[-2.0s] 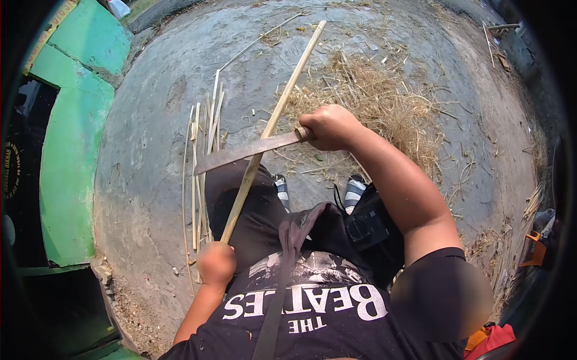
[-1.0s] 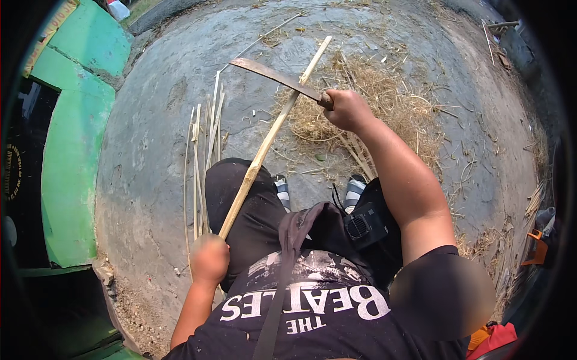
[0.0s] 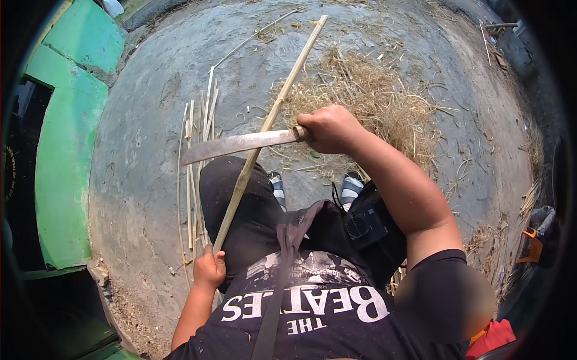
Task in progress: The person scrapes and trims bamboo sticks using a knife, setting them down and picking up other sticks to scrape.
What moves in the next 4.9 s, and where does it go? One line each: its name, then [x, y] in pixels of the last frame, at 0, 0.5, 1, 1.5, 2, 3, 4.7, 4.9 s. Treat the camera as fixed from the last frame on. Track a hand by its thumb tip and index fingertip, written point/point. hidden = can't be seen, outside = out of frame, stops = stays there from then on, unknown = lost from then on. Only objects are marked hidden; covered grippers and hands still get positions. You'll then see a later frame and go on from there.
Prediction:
machete with wooden handle: [252, 141] [260, 142] [261, 126] [280, 105] [356, 52] [414, 184] [430, 197] [404, 206]
pale shaved bamboo stick: [267, 129] [270, 130] [263, 128] [264, 133] [256, 150] [235, 141] stops
left hand: [224, 250]/[214, 253] [221, 247]/[212, 249] [219, 244]/[210, 245] [212, 247]/[202, 248] [189, 252]/[178, 248] [212, 262]/[208, 263] [209, 251]/[208, 255] [206, 251]/[204, 256]
right hand: [308, 132]/[310, 128] [313, 131]/[315, 125] [314, 123]/[316, 119] [330, 106]/[333, 102] [371, 90]/[373, 89] [409, 211]/[414, 211] [423, 225]/[430, 221] [397, 227]/[405, 223]

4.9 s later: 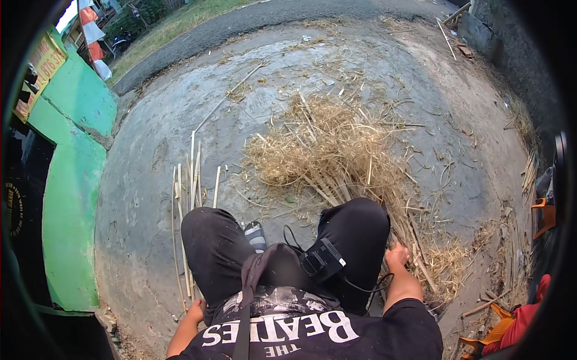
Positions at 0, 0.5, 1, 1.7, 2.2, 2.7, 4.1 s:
machete with wooden handle: [390, 229] [405, 223] [421, 215] [429, 220] [421, 232] hidden [430, 225]
left hand: [205, 299]/[205, 305] [204, 296]/[204, 300] [209, 300]/[210, 302] [215, 296]/[216, 297] [212, 296]/[214, 296] [205, 301]/[206, 299] [172, 255]/[179, 259]
right hand: [387, 252]/[395, 245] [381, 254]/[389, 250] [412, 238]/[417, 236] [413, 245]/[419, 245] [413, 255]/[420, 254] [380, 246]/[389, 243] [440, 258]/[443, 254]

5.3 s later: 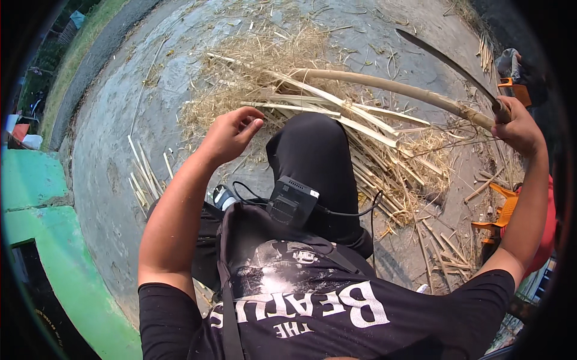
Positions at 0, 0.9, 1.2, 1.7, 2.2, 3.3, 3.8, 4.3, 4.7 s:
machete with wooden handle: [465, 74] [461, 27] [478, 47] [430, 68] [387, 55] [373, 52] [356, 53] [153, 147] [140, 163]
wide brown bamboo strip with a node: [401, 88] [237, 81] [181, 102] [131, 146] [199, 151] [189, 145] [116, 160] [149, 162] [147, 175]
left hand: [262, 124]/[260, 117] [200, 81]/[201, 56] [122, 124]/[121, 107] [61, 192]/[55, 177] [126, 208]/[128, 210] [85, 160]/[80, 158] [134, 218]/[138, 223] [180, 230]/[175, 239] [186, 241]/[175, 249]
right hand: [495, 132]/[496, 118] [470, 86]/[467, 71] [473, 87]/[472, 82] [440, 109]/[443, 104] [372, 98]/[374, 97] [352, 79]/[357, 79] [356, 98]/[363, 97] [198, 114]/[198, 107] [174, 119]/[178, 113]

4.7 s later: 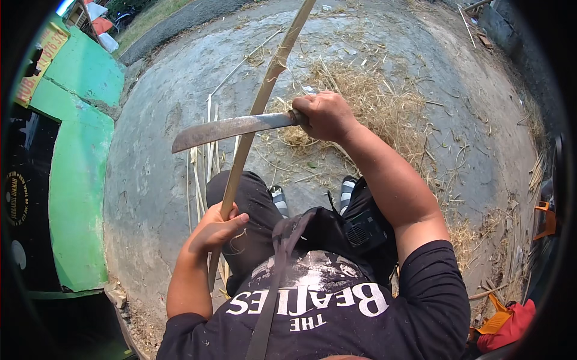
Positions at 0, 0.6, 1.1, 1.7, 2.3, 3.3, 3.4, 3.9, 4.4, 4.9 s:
machete with wooden handle: [243, 125] [272, 90] [245, 125] [232, 140] [280, 81] [339, 57] [341, 55] [347, 55] [251, 124] [245, 169]
wide brown bamboo strip with a node: [247, 139] [253, 143] [251, 142] [242, 138] [254, 160] [272, 148] [271, 145] [252, 147] [250, 146] [253, 160]
left hand: [249, 217]/[230, 218] [251, 225]/[235, 224] [254, 219]/[237, 219] [247, 213]/[227, 218] [249, 233]/[232, 232] [245, 232]/[238, 225] [241, 230]/[229, 216] [205, 224]/[187, 218] [227, 235]/[219, 248] [231, 239]/[220, 250]
right hand: [300, 109]/[305, 107] [317, 97]/[320, 97] [295, 110]/[299, 108] [287, 119]/[295, 116] [317, 102]/[319, 100] [317, 81]/[325, 83] [316, 79]/[325, 82] [317, 76]/[326, 78] [300, 126]/[303, 120] [294, 147]/[292, 145]

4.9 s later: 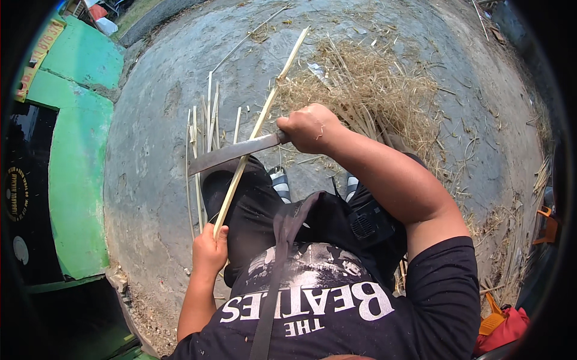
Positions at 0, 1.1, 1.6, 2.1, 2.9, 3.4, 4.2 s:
machete with wooden handle: [243, 148] [247, 139] [250, 146] [259, 136] [257, 113] [264, 107] [276, 75]
wide brown bamboo strip with a node: [252, 139] [254, 136] [258, 134] [264, 128] [257, 131] [258, 131] [263, 124]
right hand: [297, 125]/[295, 123] [300, 120]/[298, 117] [301, 115]/[301, 113] [310, 105]/[309, 103] [312, 110]/[308, 107] [320, 115]/[315, 112] [329, 94]/[326, 89]

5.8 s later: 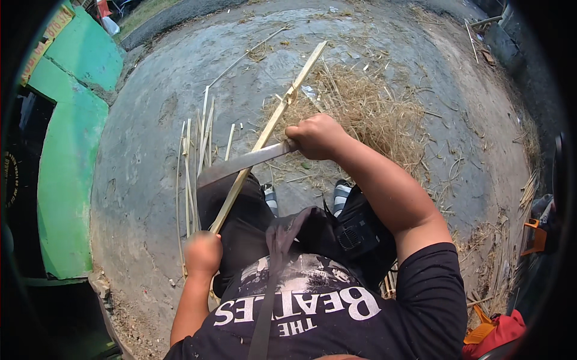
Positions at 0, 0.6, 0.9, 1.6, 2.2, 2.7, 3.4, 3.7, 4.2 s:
machete with wooden handle: [250, 159] [274, 94] [272, 94] [256, 138] [263, 113] [266, 104] [260, 109] [285, 92] [284, 90]
wide brown bamboo strip with a node: [256, 149] [255, 150] [254, 148] [254, 150] [250, 164] [250, 164] [243, 161] [244, 165] [242, 168]
left hand: [219, 235]/[207, 244] [220, 230]/[207, 240] [220, 229]/[208, 240] [219, 228]/[207, 239] [207, 263]/[202, 273] [209, 263]/[205, 273] [204, 262]/[202, 273] [200, 266]/[197, 278] [194, 270]/[191, 280]
right hand: [303, 135]/[303, 134] [316, 112]/[318, 109] [305, 136]/[303, 134] [306, 125]/[307, 123] [311, 116]/[312, 113] [313, 110]/[313, 108] [308, 124]/[305, 120] [324, 105]/[323, 102] [323, 105]/[322, 103]

